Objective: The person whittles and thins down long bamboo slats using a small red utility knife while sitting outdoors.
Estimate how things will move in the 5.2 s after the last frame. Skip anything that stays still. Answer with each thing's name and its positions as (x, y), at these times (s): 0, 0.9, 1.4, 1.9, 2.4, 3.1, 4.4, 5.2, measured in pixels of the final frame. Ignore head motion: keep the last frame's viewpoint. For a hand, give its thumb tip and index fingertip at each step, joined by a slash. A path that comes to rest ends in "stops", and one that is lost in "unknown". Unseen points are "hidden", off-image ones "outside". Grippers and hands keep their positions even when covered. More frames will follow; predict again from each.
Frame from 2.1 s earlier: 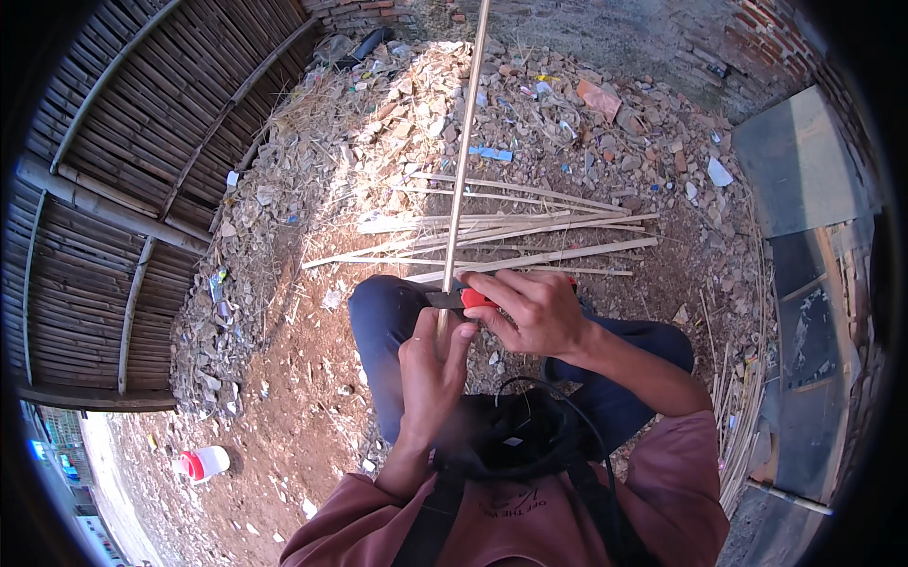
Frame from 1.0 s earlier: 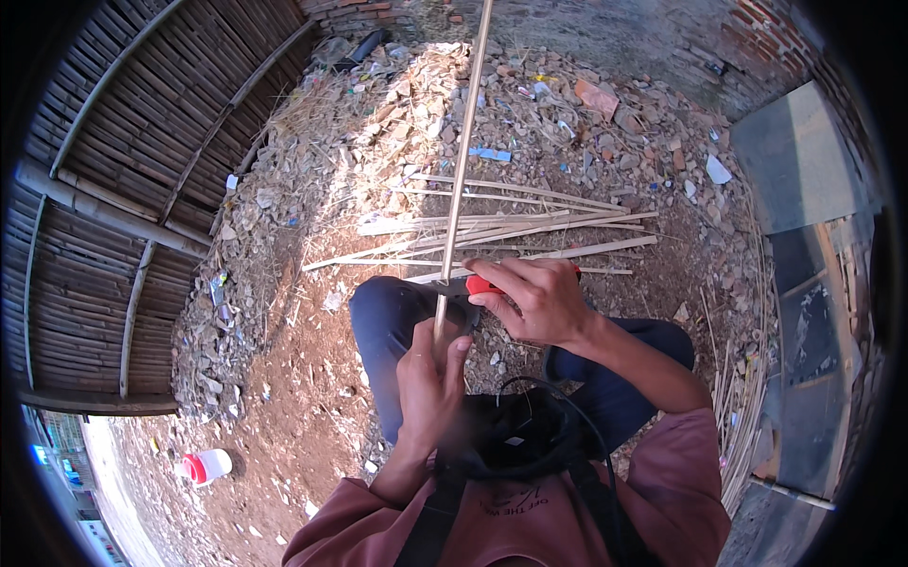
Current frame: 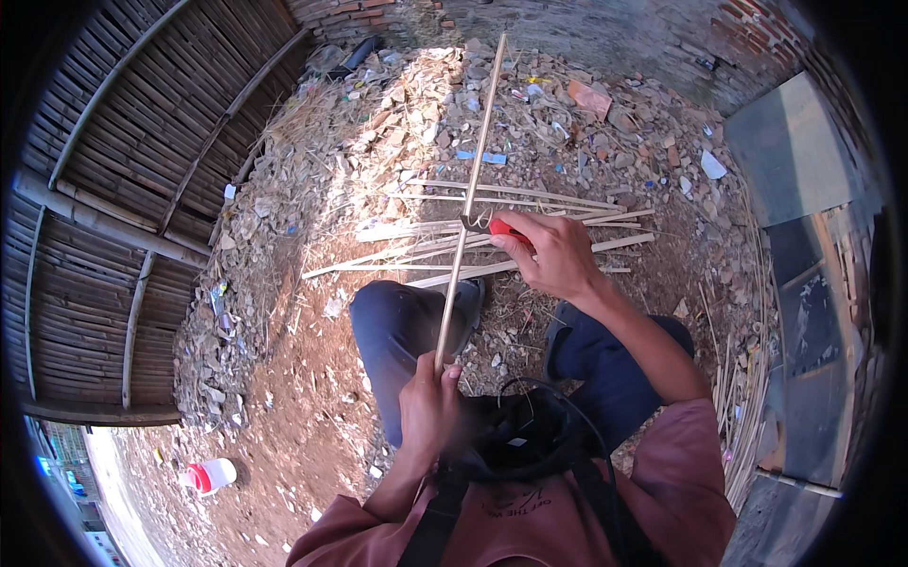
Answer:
long bamboo slat: (470, 201) (497, 225) (493, 204) (467, 183) stops
red utility knife: (508, 231) (531, 217) (543, 209) (480, 312) (478, 318) (478, 312) (475, 316) (475, 308)
left hand: (456, 365)/(446, 359) (436, 376)/(437, 378) (452, 347)/(444, 352) (473, 336)/(455, 330) (472, 334)/(461, 326) (468, 325)/(456, 326) (464, 327)/(456, 322) (463, 324)/(451, 332)
right hand: (497, 239)/(498, 218) (584, 210)/(591, 205) (529, 216)/(541, 216) (468, 329)/(481, 305) (463, 335)/(477, 311) (465, 325)/(481, 308) (461, 332)/(477, 313) (462, 321)/(479, 306)

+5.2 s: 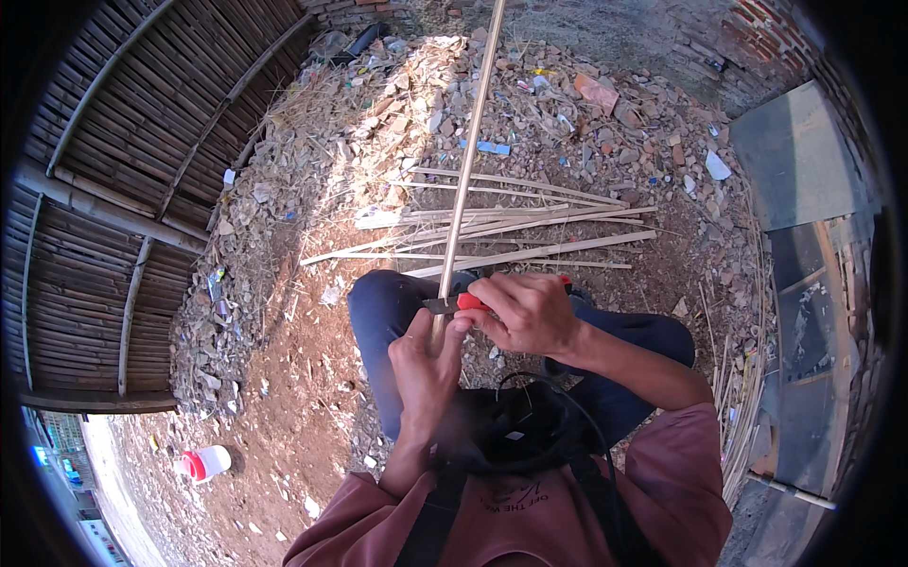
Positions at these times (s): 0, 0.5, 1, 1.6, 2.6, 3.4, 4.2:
long bamboo slat: (465, 173) (464, 171) (472, 179) (472, 197) (477, 237) (497, 262) (508, 224)
red utility knife: (477, 302) (476, 298) (490, 269) (503, 237) (521, 192) (581, 140) (588, 171)
left hand: (463, 317)/(450, 325) (466, 318)/(446, 328) (465, 331)/(445, 351) (458, 359)/(435, 377) (424, 383)/(428, 397) (426, 399)/(428, 411) (423, 362)/(442, 400)
right hand: (463, 315)/(481, 300) (462, 310)/(482, 297) (472, 285)/(492, 272) (486, 247)/(498, 237) (507, 197)/(515, 191) (570, 138)/(575, 143) (567, 148)/(549, 144)

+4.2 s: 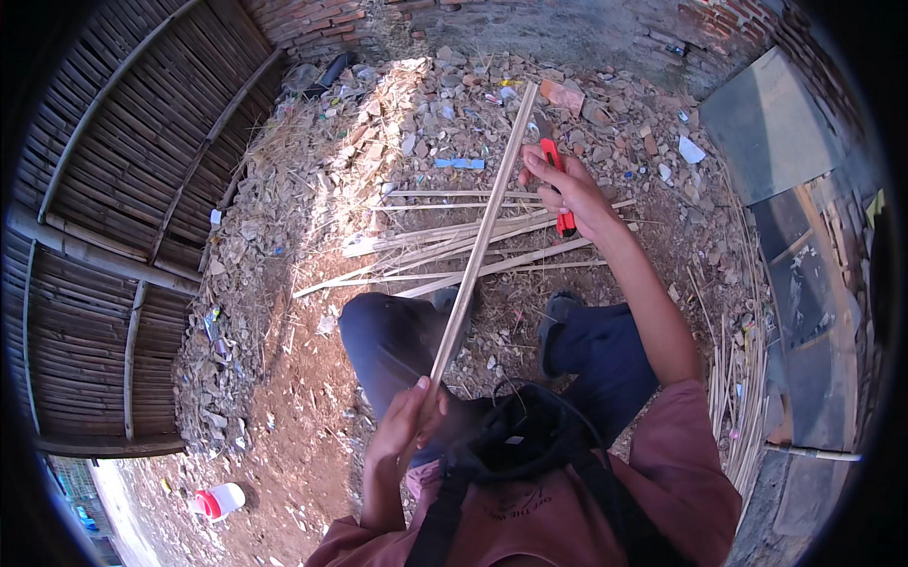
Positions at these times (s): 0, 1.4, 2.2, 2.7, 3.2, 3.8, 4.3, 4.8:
long bamboo slat: (485, 234) (428, 198) (433, 200) (434, 199) (433, 198) (432, 199) (429, 199) (438, 196)
red utility knife: (555, 173) (471, 303) (466, 316) (465, 311) (466, 300) (464, 316) (462, 310) (464, 302)
left hand: (419, 375)/(442, 410) (480, 332)/(432, 299) (474, 330)/(425, 299) (473, 326)/(422, 303) (466, 319)/(421, 303) (472, 328)/(424, 307) (467, 321)/(421, 314) (467, 313)/(432, 328)
right hand: (531, 153)/(515, 152) (457, 325)/(465, 298) (460, 331)/(456, 307) (460, 327)/(454, 303) (459, 318)/(457, 293) (459, 333)/(453, 309) (455, 327)/(452, 304) (457, 317)/(455, 295)

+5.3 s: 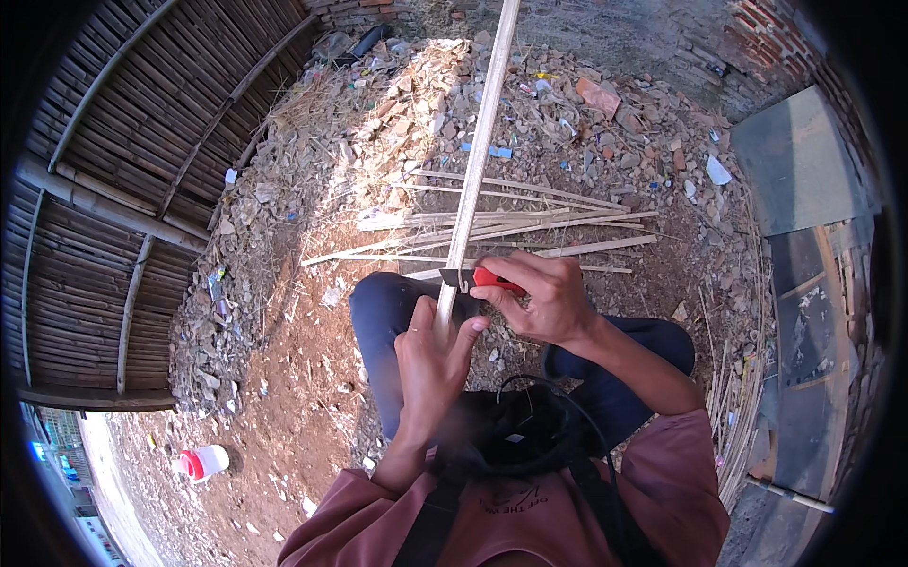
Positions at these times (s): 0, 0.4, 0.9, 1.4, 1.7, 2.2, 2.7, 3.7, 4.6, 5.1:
long bamboo slat: (472, 181) (481, 179) (517, 233) (519, 204) (548, 193) (491, 184) (476, 182) (461, 179) stops
red utility knife: (492, 279) (504, 261) (597, 134) (542, 226) (576, 204) (496, 294) (481, 317) (476, 308) stops
left hand: (485, 315)/(446, 328) (484, 328)/(445, 342) (475, 384)/(444, 393) (481, 355)/(467, 352) (472, 348)/(460, 335) (477, 341)/(456, 318) (471, 333)/(454, 315) (465, 321)/(457, 319) (458, 323)/(449, 318) (463, 321)/(450, 325)
right hand: (476, 295)/(480, 275) (486, 272)/(492, 251) (584, 140)/(584, 140) (510, 223)/(496, 224) (546, 193)/(525, 201) (483, 308)/(490, 285) (466, 333)/(473, 306) (466, 323)/(469, 300) stops

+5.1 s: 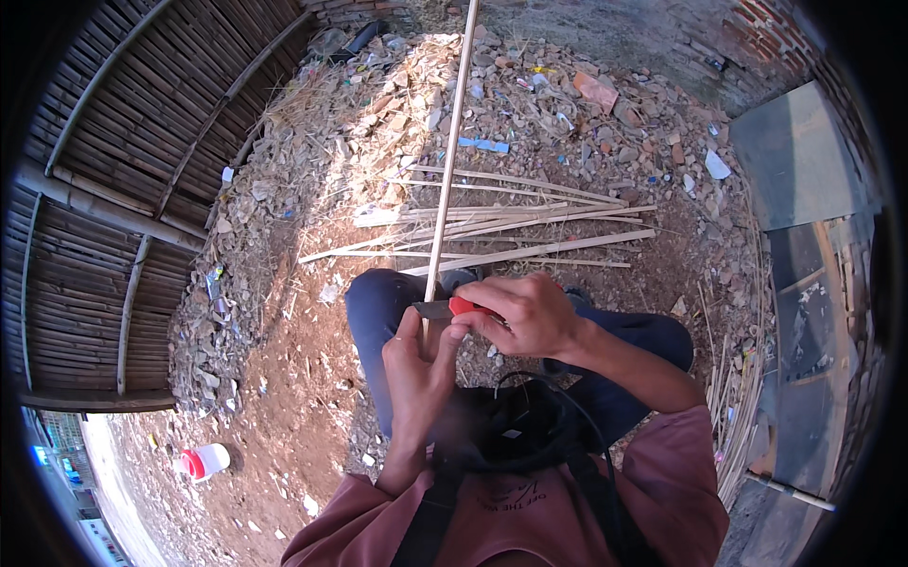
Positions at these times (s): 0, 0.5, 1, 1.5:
long bamboo slat: (448, 176) (455, 172) (459, 173) (468, 171)

